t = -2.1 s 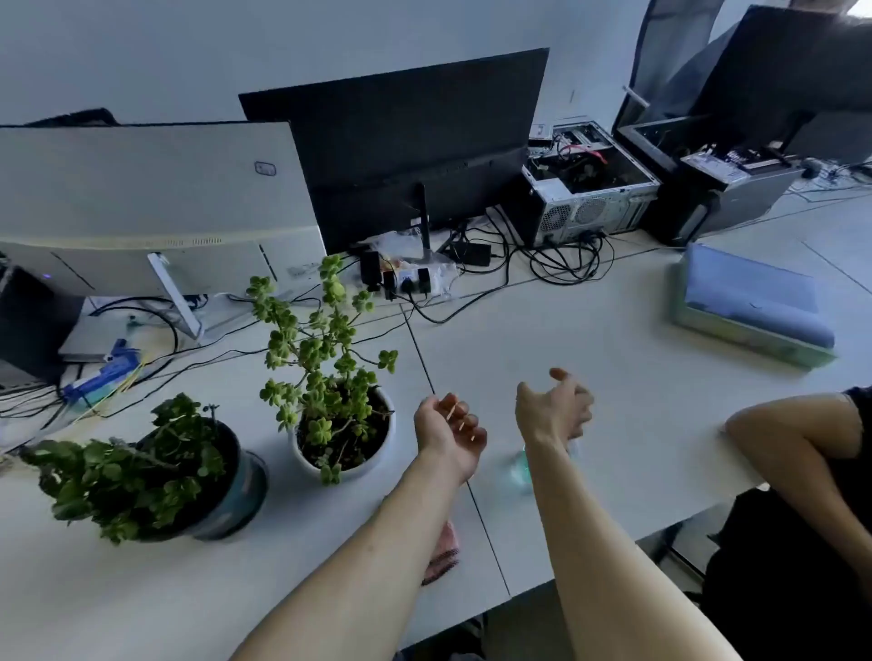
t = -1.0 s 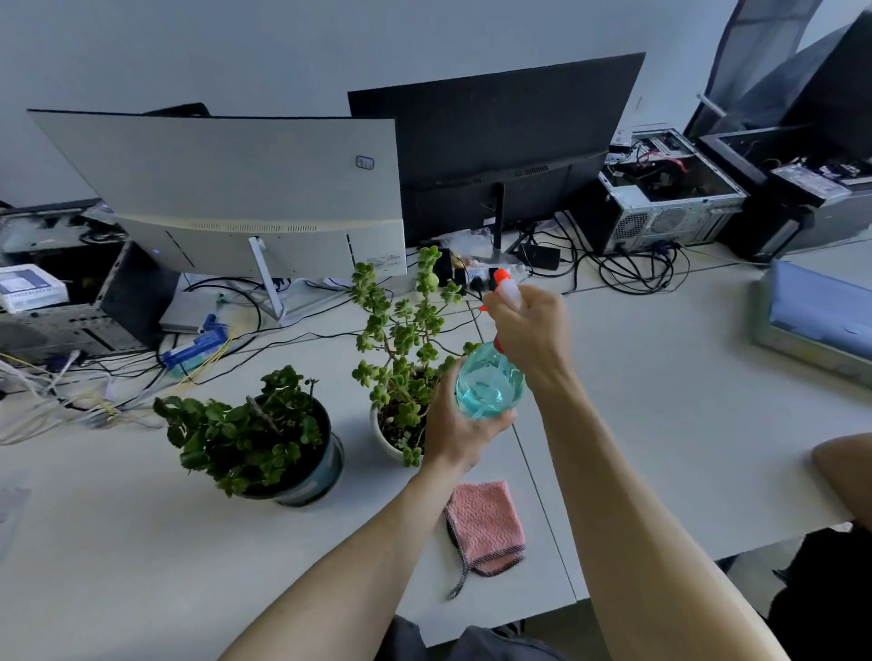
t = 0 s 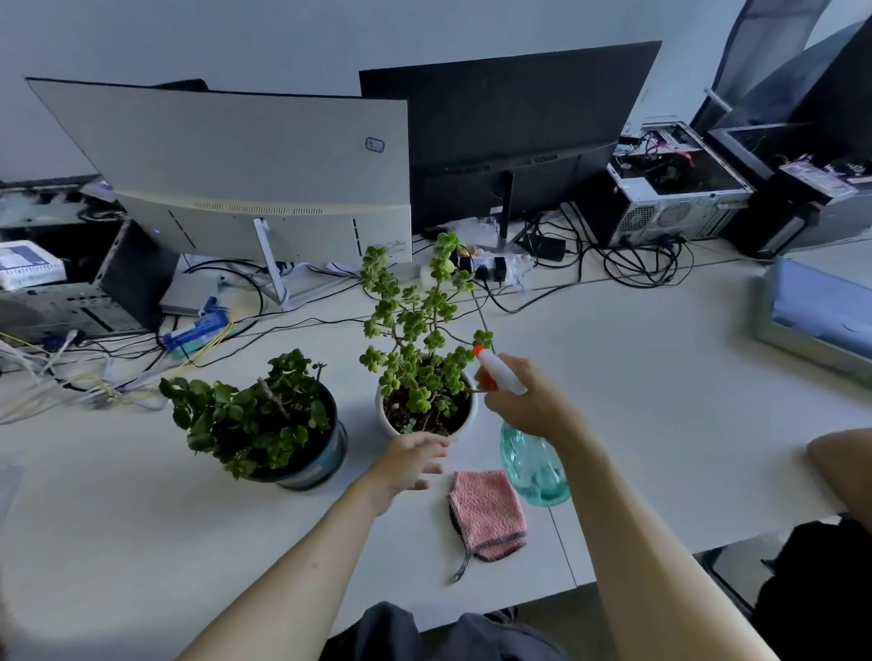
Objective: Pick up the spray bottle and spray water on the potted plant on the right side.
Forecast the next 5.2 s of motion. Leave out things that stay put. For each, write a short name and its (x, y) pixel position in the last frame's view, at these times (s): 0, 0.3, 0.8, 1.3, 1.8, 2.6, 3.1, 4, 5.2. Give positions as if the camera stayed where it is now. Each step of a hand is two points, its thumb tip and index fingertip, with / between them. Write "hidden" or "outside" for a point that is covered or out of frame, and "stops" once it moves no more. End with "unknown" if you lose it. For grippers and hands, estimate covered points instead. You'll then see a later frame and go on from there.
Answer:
teal spray bottle: (529, 444) (522, 486) (515, 518) (539, 520) (541, 487) (553, 479) (605, 451) (606, 435) (644, 419)
leggy succulent in white pot: (424, 375) (424, 375) (424, 375) (419, 392) (413, 405) (411, 407) (416, 405) (425, 444) (420, 442)
left hand: (441, 448)/(452, 445) (389, 443)/(401, 434) (394, 437)/(405, 440) (384, 433)/(402, 435) (356, 452)/(382, 452) (377, 463)/(379, 455) (362, 422)/(371, 431) (377, 464)/(391, 474) (362, 431)/(378, 436)
right hand: (490, 395)/(487, 390) (453, 418)/(472, 428) (456, 446)/(477, 460) (472, 454)/(489, 458) (466, 433)/(483, 440) (469, 433)/(485, 434) (511, 408)/(510, 389) (495, 428)/(508, 414) (538, 396)/(532, 387)

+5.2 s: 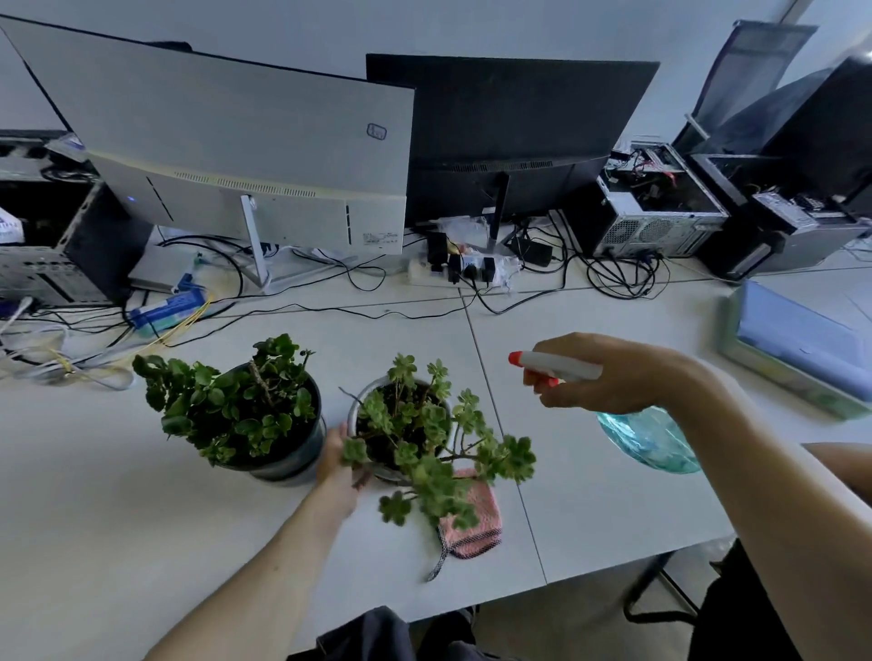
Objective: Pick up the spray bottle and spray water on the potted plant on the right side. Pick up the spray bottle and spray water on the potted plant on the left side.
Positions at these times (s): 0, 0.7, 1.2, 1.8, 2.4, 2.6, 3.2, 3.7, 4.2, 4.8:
teal spray bottle: (638, 424) (591, 424) (578, 421) (589, 396) (521, 353) (458, 371) (415, 446) (435, 472) (404, 467) (464, 455)
leggy succulent in white pot: (414, 436) (395, 426) (395, 422) (451, 381) (428, 365) stops
leafy plant in dark teal pot: (252, 413) (252, 413) (252, 413) (252, 413) (252, 413) (254, 410) (264, 415) (277, 415) (276, 415) (306, 430)
left hand: (348, 422)/(363, 429) (361, 471)/(371, 464) (362, 483)/(372, 474) (395, 414)/(412, 420) (370, 431)/(383, 434) (312, 449)/(328, 453) (267, 468)/(280, 484) (263, 467)/(233, 460) (269, 469)/(238, 453) (265, 444)/(282, 419)
right hand: (536, 396)/(529, 387) (481, 399)/(508, 401) (483, 392)/(503, 392) (547, 338)/(546, 343) (465, 255)/(461, 277) (394, 274)/(395, 287) (320, 380)/(354, 390) (336, 426)/(355, 420) (334, 429)/(354, 432) (374, 413)/(395, 421)

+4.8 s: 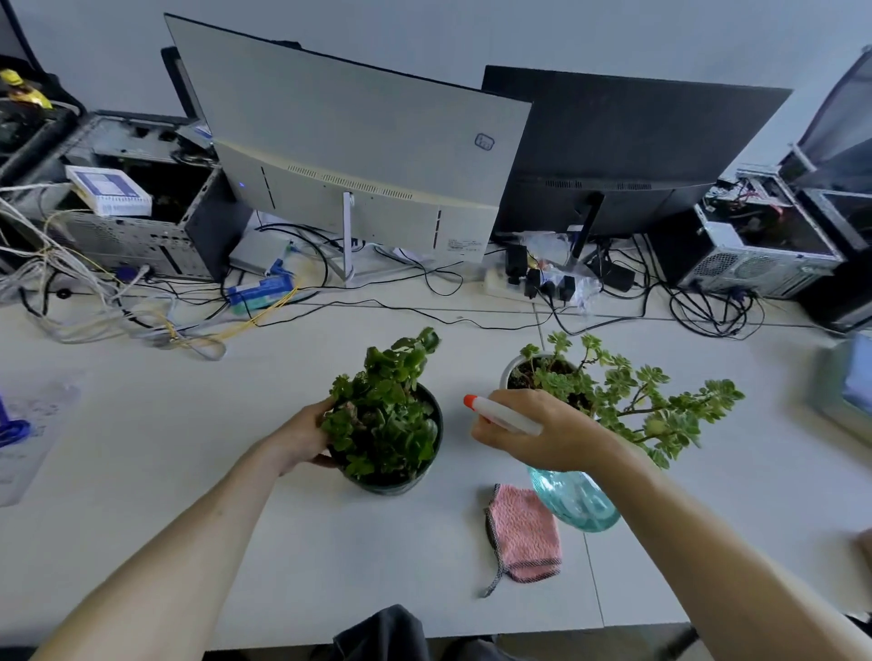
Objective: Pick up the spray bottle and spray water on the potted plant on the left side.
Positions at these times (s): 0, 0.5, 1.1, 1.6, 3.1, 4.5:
teal spray bottle: (564, 484) (551, 487) (543, 481) (560, 485) (556, 454) (545, 412)
leafy plant in dark teal pot: (386, 427) (388, 429) (388, 429) (396, 436) (394, 447) (393, 417)
left hand: (347, 434)/(364, 413) (342, 453)/(343, 439) (365, 468)/(348, 449) (344, 434)/(364, 417) (354, 478)/(345, 457) (348, 442)/(344, 424)
right hand: (472, 425)/(493, 436) (453, 434)/(480, 444) (475, 415)/(468, 414) (505, 399)/(494, 430) (453, 404)/(477, 417) (442, 382)/(448, 374)

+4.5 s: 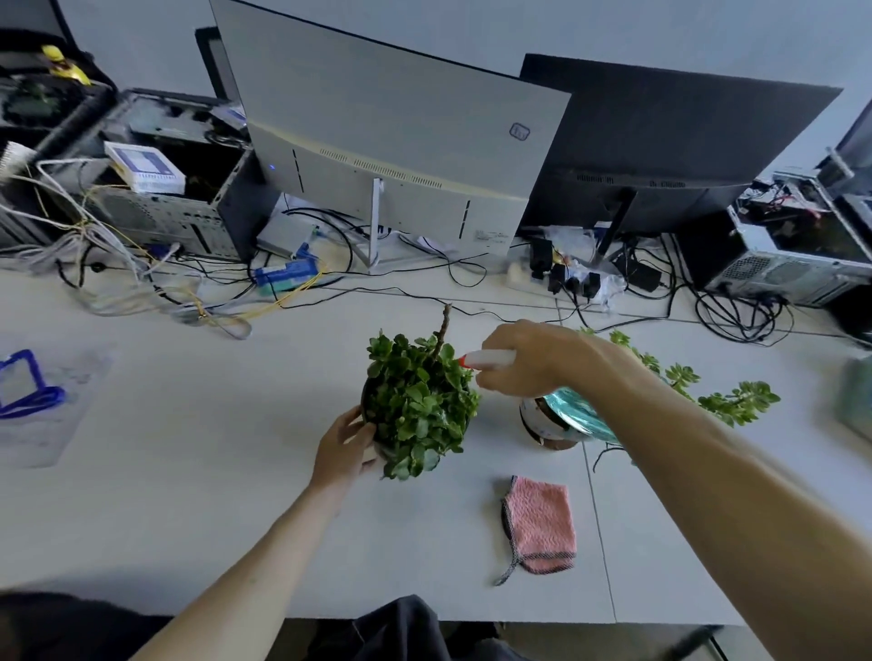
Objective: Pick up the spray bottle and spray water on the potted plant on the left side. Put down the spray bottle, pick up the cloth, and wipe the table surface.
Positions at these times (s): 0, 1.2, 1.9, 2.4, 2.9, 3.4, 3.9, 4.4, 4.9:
teal spray bottle: (572, 405) (544, 469) (619, 555) (653, 492) (663, 486) stops
leafy plant in dark teal pot: (417, 402) (416, 396) (425, 372) (425, 372) (425, 372) (425, 372) (425, 372) (430, 362) (448, 325)
pink cloth: (541, 523) (541, 523) (541, 523) (553, 525) (545, 523) (537, 521) (416, 487) (475, 454) (447, 448)
left hand: (373, 424)/(368, 407) (374, 414)/(386, 406) (466, 478)/(471, 472) (579, 503)/(595, 502) (540, 504)/(552, 498) (441, 512)/(452, 506) (370, 395)/(382, 402) (383, 379)/(387, 380) (408, 340)/(415, 344)
right hand: (475, 368)/(479, 361) (537, 420)/(552, 437) (619, 513)/(623, 505) (690, 478)/(702, 448) (676, 511)/(724, 487) (500, 533)/(512, 491) (395, 520)/(381, 494) (446, 455)/(463, 429) (428, 453)/(429, 435)

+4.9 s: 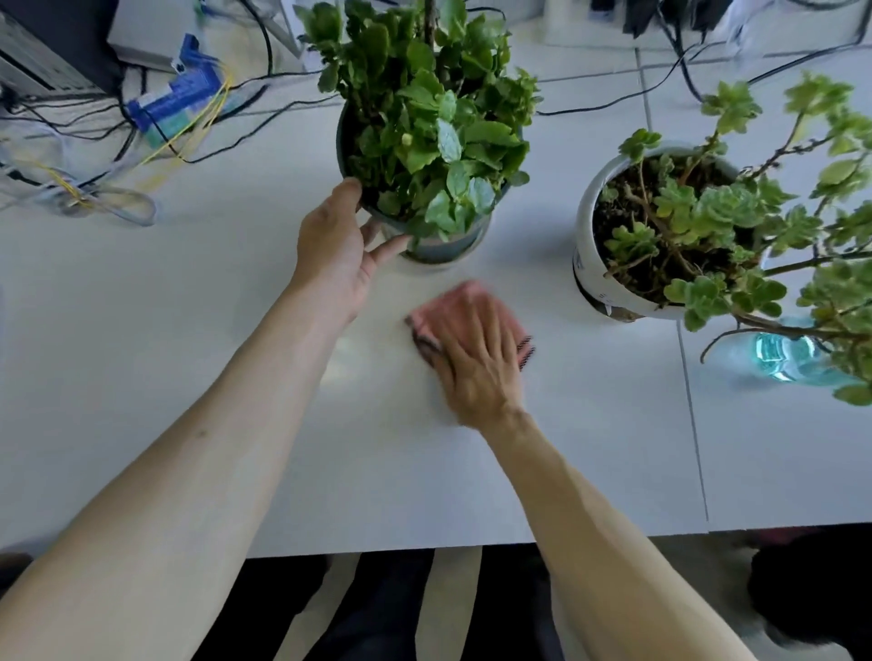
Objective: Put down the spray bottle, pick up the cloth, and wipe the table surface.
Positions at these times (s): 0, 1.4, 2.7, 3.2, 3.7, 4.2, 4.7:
leafy plant in dark teal pot: (426, 143) (435, 150) (387, 181) (370, 207) (365, 216) (353, 246) (353, 246)
pink cloth: (470, 331) (398, 364) (486, 340) (426, 391) (361, 463) (666, 367) (672, 371)
left hand: (362, 188)/(376, 193) (360, 172)/(345, 180) (331, 246)/(338, 259) (323, 278)/(333, 290) (320, 295)/(332, 302) (454, 408)/(471, 406) (593, 242)/(604, 259)
right hand: (439, 352)/(439, 322) (381, 390)/(368, 356) (448, 358)/(450, 317) (396, 416)/(396, 375) (352, 503)/(331, 472) (624, 365)/(644, 328) (638, 382)/(647, 338)

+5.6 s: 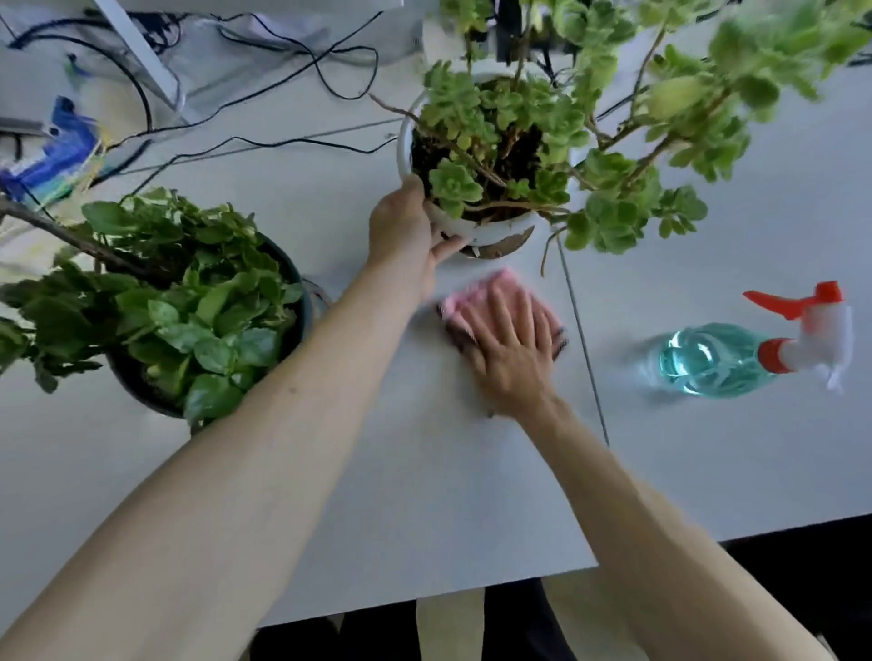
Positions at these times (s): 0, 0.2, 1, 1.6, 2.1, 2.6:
leggy succulent in white pot: (497, 150) (492, 156) (487, 114) (483, 132) (476, 251) (516, 318)
pink cloth: (501, 320) (435, 358) (585, 291) (465, 417) (492, 442) (501, 481)
left hand: (421, 187)/(437, 193) (424, 183)/(443, 192) (429, 163)/(455, 171) (430, 184)/(459, 190) (433, 329)/(451, 333) (468, 407)/(485, 418)
right hand: (469, 340)/(466, 304) (377, 388)/(372, 362) (563, 278)/(589, 253) (449, 454)/(432, 420) (467, 481)/(451, 447) (473, 516)/(449, 469)

